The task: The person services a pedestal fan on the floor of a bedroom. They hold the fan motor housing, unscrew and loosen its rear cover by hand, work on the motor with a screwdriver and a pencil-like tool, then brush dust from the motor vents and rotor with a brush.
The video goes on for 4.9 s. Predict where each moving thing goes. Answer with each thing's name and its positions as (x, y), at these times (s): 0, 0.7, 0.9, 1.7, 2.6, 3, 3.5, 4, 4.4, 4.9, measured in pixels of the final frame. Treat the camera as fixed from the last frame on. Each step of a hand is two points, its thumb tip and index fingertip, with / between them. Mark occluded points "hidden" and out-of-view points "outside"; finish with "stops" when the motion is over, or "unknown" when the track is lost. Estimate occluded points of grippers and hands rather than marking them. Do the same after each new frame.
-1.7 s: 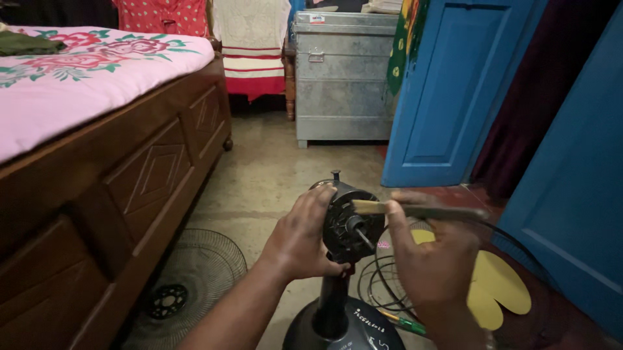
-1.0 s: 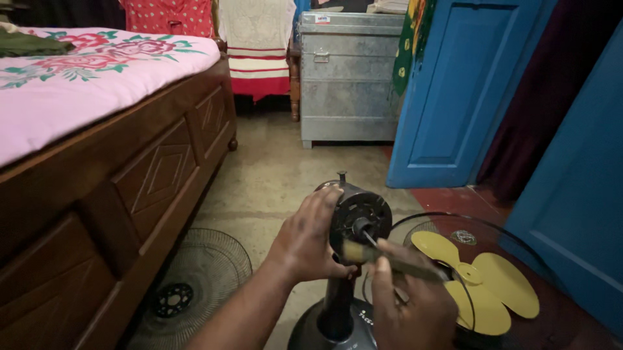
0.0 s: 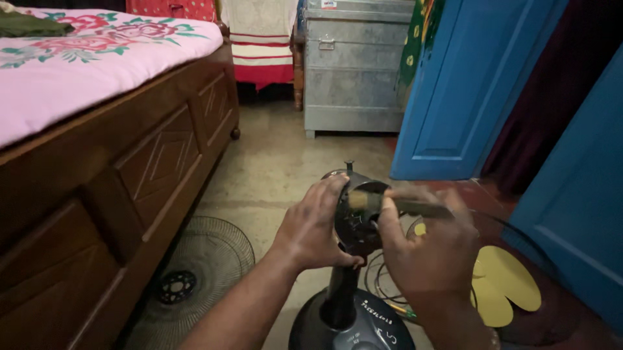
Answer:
paintbrush with dark green handle: (404, 205) (390, 227) (369, 235) (373, 249) (389, 265) (391, 263) (372, 260) (379, 265) (397, 274) (377, 277)
right hand: (387, 209)/(392, 199) (376, 233)/(386, 227) (364, 234)/(369, 223) (363, 248)/(369, 238) (379, 266)/(383, 255) (381, 265)/(385, 251) (366, 260)/(369, 243) (371, 261)/(374, 247) (387, 267)/(385, 260) (378, 276)/(377, 265)

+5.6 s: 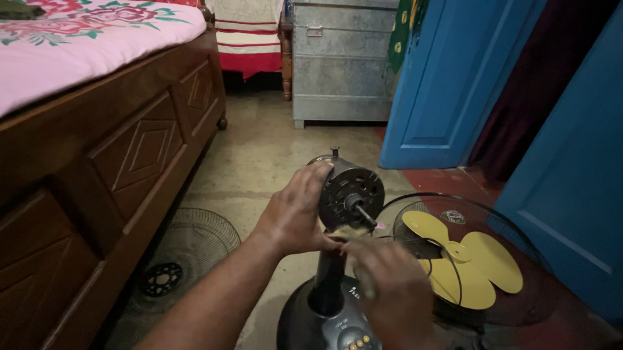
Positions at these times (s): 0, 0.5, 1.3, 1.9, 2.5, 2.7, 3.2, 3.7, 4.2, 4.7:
paintbrush with dark green handle: (358, 261) (353, 274) (438, 243) (405, 242) (426, 235) (399, 229) (424, 234) (443, 228) (433, 227) (439, 190)
left hand: (343, 248)/(325, 161) (341, 246)/(327, 163) (347, 247)/(332, 161) (344, 250)/(330, 161) (346, 251)/(329, 165) (348, 249)/(332, 162) (348, 250)/(332, 163) (317, 237)/(362, 151) (334, 235)/(359, 161) (328, 236)/(357, 159)
right hand: (352, 268)/(351, 251) (357, 279)/(351, 257) (422, 233)/(424, 231) (390, 238)/(386, 229) (405, 225)/(407, 225) (393, 224)/(395, 227) (405, 222)/(405, 224) (431, 221)/(432, 214) (423, 224)/(425, 211) (420, 192)/(416, 183)

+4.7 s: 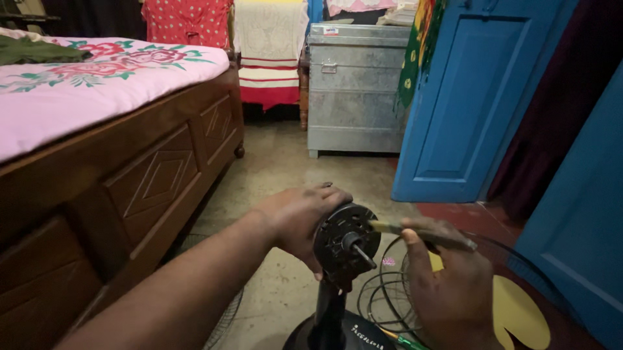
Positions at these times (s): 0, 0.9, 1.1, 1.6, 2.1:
paintbrush with dark green handle: (423, 235) (373, 239) (400, 230) (397, 214) (393, 216)
right hand: (404, 236)/(401, 226) (365, 240)/(366, 233) (389, 229)/(387, 222) (376, 213)/(375, 217) (375, 215)/(375, 221)

